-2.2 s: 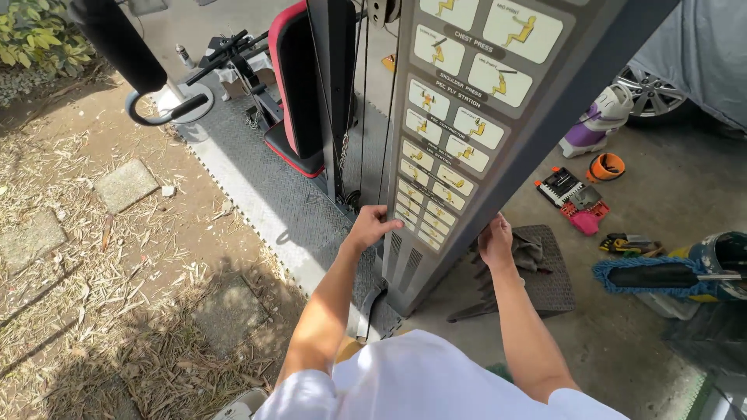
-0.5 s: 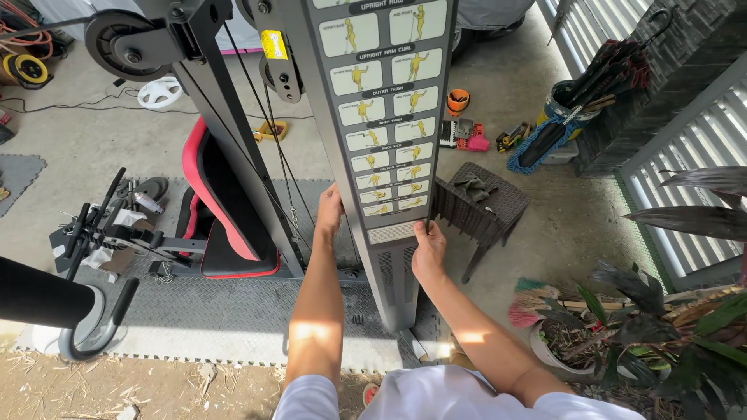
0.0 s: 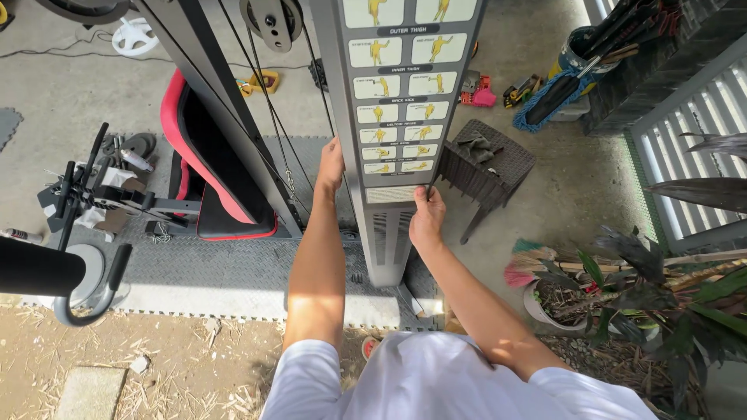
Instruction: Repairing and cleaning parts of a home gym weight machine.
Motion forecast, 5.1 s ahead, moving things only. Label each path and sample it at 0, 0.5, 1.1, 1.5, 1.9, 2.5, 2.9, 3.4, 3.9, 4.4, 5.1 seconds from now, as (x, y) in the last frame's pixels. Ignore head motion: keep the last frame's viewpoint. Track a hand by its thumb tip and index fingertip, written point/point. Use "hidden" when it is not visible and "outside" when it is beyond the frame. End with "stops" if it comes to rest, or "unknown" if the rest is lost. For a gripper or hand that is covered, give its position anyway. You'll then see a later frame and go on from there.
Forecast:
tall gray weight-stack cover with exercise charts: (397, 117) (386, 165) (371, 182) (369, 182) (376, 186) (384, 183) (383, 177) (390, 169) (395, 143) (385, 128) (413, 93)
left hand: (339, 130)/(354, 133) (345, 184)/(342, 165) (362, 179)/(328, 147) (357, 177)/(322, 148) (367, 188)/(334, 159) (385, 211)/(345, 179) (389, 199)/(344, 167) (394, 194)/(346, 164) (374, 187)/(349, 169) (340, 180)/(346, 184) (355, 131)/(357, 120)
right hand: (421, 187)/(418, 191) (408, 185)/(402, 177) (395, 186)/(390, 177) (393, 183)/(387, 176) (400, 189)/(393, 183) (404, 176)/(400, 171) (411, 161)/(406, 157) (417, 156)/(410, 154) (417, 156)/(410, 148) (406, 198)/(401, 191) (416, 197)/(414, 180)

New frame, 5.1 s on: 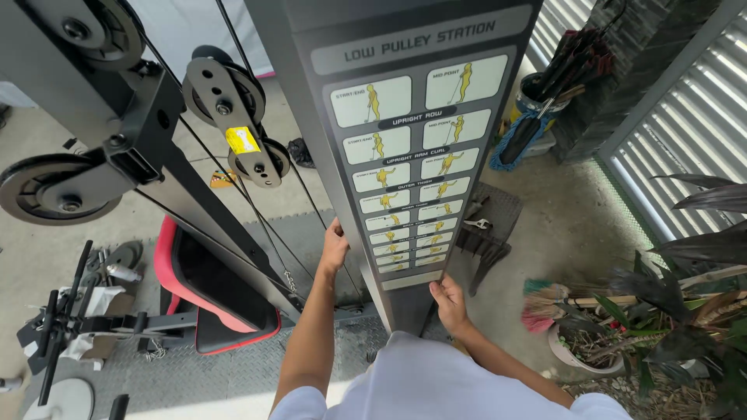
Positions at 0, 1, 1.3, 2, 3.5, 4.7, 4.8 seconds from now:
tall gray weight-stack cover with exercise charts: (406, 181) (411, 158) (421, 160) (410, 175) (364, 237) (378, 274) (378, 277)
dark brown woven plastic chair: (488, 228) (488, 228) (488, 228) (488, 228) (477, 256) (462, 346) (457, 353)
left hand: (357, 225)/(356, 212) (361, 258)/(341, 211) (365, 255)/(350, 240) (365, 266)/(347, 245) (385, 278)/(339, 263) (381, 271)/(341, 243) (382, 272)/(342, 244)
right hand: (432, 282)/(426, 264) (428, 269)/(418, 260) (429, 271)/(429, 251) (450, 263)/(440, 240) (520, 274)/(520, 278) (493, 389)/(492, 391) (483, 399)/(484, 400)

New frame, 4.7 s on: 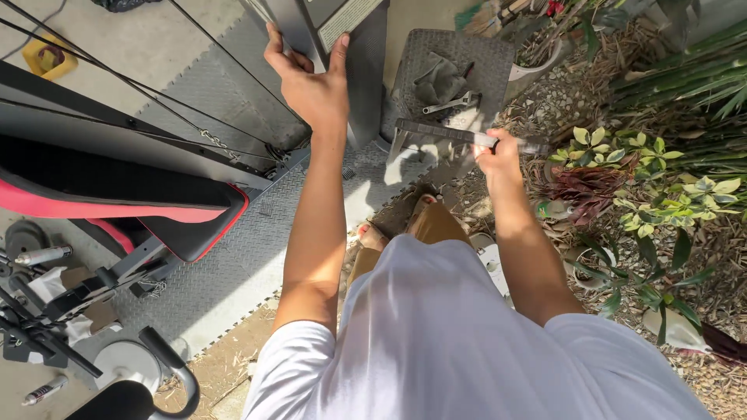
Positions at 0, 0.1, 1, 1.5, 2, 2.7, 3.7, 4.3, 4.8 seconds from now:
tall gray weight-stack cover with exercise charts: (344, 47) (346, 51) (346, 63) (337, 88) (338, 101) (324, 84) (321, 89) (325, 98) (317, 101)
dark brown woven plastic chair: (449, 105) (448, 114) (424, 165) (422, 171) (377, 197) (359, 216) (348, 220) (300, 234) (297, 242)
left hand: (346, 39)/(268, 26) (347, 41)/(271, 28) (328, 56)/(263, 32) (322, 56)/(280, 35) (326, 59)/(312, 68) (318, 62)/(300, 21) (322, 241)/(320, 245) (254, 245)/(250, 238) (265, 233)/(257, 240)
right hand: (491, 128)/(491, 130) (485, 141)/(486, 142) (411, 220)/(403, 232) (408, 222)/(394, 197) (345, 222)/(342, 190) (350, 159)/(361, 135) (331, 73)/(389, 42) (327, 74)/(383, 41) (327, 68)/(382, 37)

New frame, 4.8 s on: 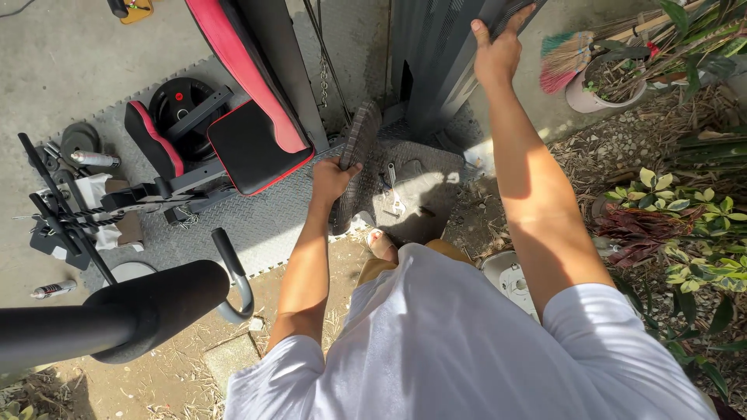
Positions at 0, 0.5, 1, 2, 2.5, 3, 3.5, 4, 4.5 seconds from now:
dark brown woven plastic chair: (391, 181) (371, 173) (375, 184) (366, 187) (373, 185) (377, 176) (363, 176) stops
left hand: (361, 166)/(348, 172) (326, 165)/(323, 170) (328, 183)/(326, 191) (316, 202)/(316, 206) (325, 216)/(323, 221) (344, 211)/(344, 219) (319, 207)/(315, 204) (312, 191)/(313, 201) (309, 201)/(299, 202)
right hand: (474, 21)/(539, 2) (476, 22)/(541, 2) (474, 21)/(524, 5) (491, 19)/outside (493, 12)/outside (488, 13)/outside (492, 15)/outside outside outside

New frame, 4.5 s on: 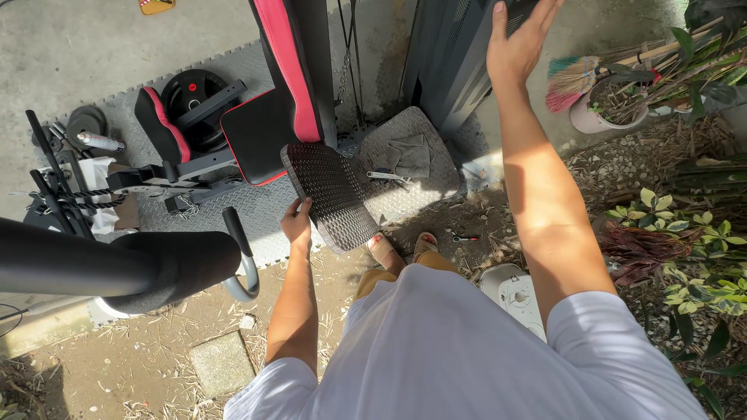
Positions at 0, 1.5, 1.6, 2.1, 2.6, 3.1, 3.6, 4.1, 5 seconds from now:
tall gray weight-stack cover with exercise charts: (455, 56) (443, 107) (443, 107) (443, 107) (443, 107) (443, 107) (443, 107) (455, 90) (456, 67)
dark brown woven plastic chair: (364, 177) (352, 185) (352, 185) (352, 185) (352, 185) (352, 185) (364, 183) (363, 185) (350, 187)
chrome ratchet wrench with dark handle: (467, 238) (484, 242) (478, 244) (463, 242) (461, 238) (481, 211) (491, 110) (477, 64) (467, 52)
left hand: (308, 197)/(298, 198) (465, 220)/(470, 220) (473, 218)/(478, 220) (488, 210)/(492, 209) (478, 210)/(481, 210) (436, 235)/(438, 231) (313, 222)/(308, 220) (326, 220)/(320, 213) (305, 218)/(301, 212)
right hand: (499, 2)/outside (497, 245)/(500, 240) (490, 243)/(492, 239) (467, 245)/(466, 242) (463, 243)/(467, 239) (475, 212)/(475, 219) (480, 101)/(477, 102) (465, 59)/(466, 54) (473, 57)/(464, 24)

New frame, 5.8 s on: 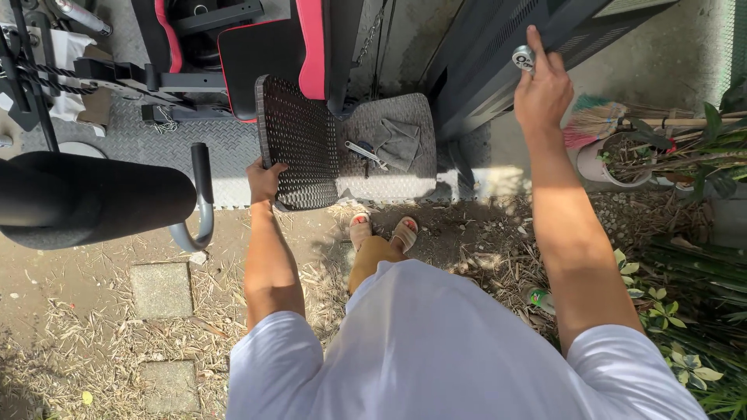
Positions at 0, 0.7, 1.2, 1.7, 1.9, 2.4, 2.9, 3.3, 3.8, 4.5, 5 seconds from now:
tall gray weight-stack cover with exercise charts: (502, 58) (498, 62) (503, 54) (522, 51) (525, 55) (524, 52) outside outside outside outside outside
gray cleaning cloth: (399, 144) (399, 144) (399, 144) (400, 142) (402, 143) (357, 147) (474, 75) (512, 52) (516, 41) outside outside
chrome ratchet wrench with dark handle: (525, 61) (516, 58) (516, 63) (503, 72) (503, 76) (517, 71) (536, 42) (643, 29) outside outside outside
left hand: (284, 164)/(282, 158) (271, 155)/(259, 159) (346, 139)/(341, 134) (412, 164)/(399, 143) (414, 161)/(399, 144) (361, 152)/(349, 144) (482, 65)/(483, 11) (531, 33)/outside (541, 23)/outside outside outside
right hand: (527, 68)/(532, 25) (516, 65)/(525, 24) (514, 67)/(526, 26) (496, 72)/(512, 41) (497, 74)/(511, 44) (508, 67)/(521, 37) (526, 38)/outside (641, 7)/outside outside outside outside

